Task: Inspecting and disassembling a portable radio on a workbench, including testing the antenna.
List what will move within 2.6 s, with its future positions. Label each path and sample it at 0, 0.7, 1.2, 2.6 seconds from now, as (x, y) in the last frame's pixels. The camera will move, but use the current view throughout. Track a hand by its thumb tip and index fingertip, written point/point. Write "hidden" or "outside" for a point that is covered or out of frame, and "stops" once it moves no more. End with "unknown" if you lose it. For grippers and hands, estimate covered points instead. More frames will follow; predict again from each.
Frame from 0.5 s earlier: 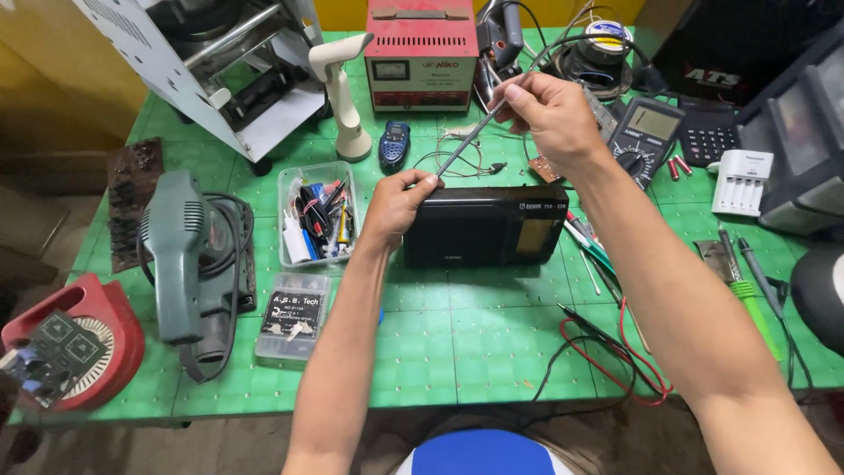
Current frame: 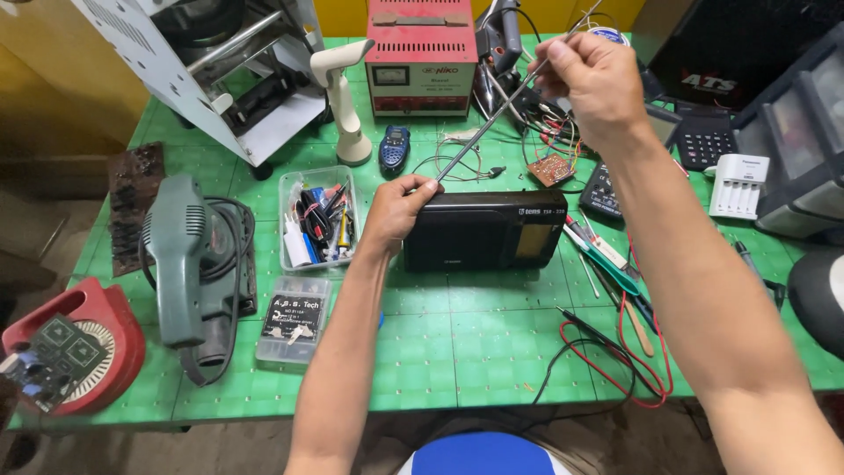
telescopic metal radio antenna: (512, 98) (510, 98) (523, 92) (529, 77)
right hand: (550, 47)/(539, 54) (505, 92)/(494, 100) (559, 38)/(554, 49) (520, 83)/(512, 87)

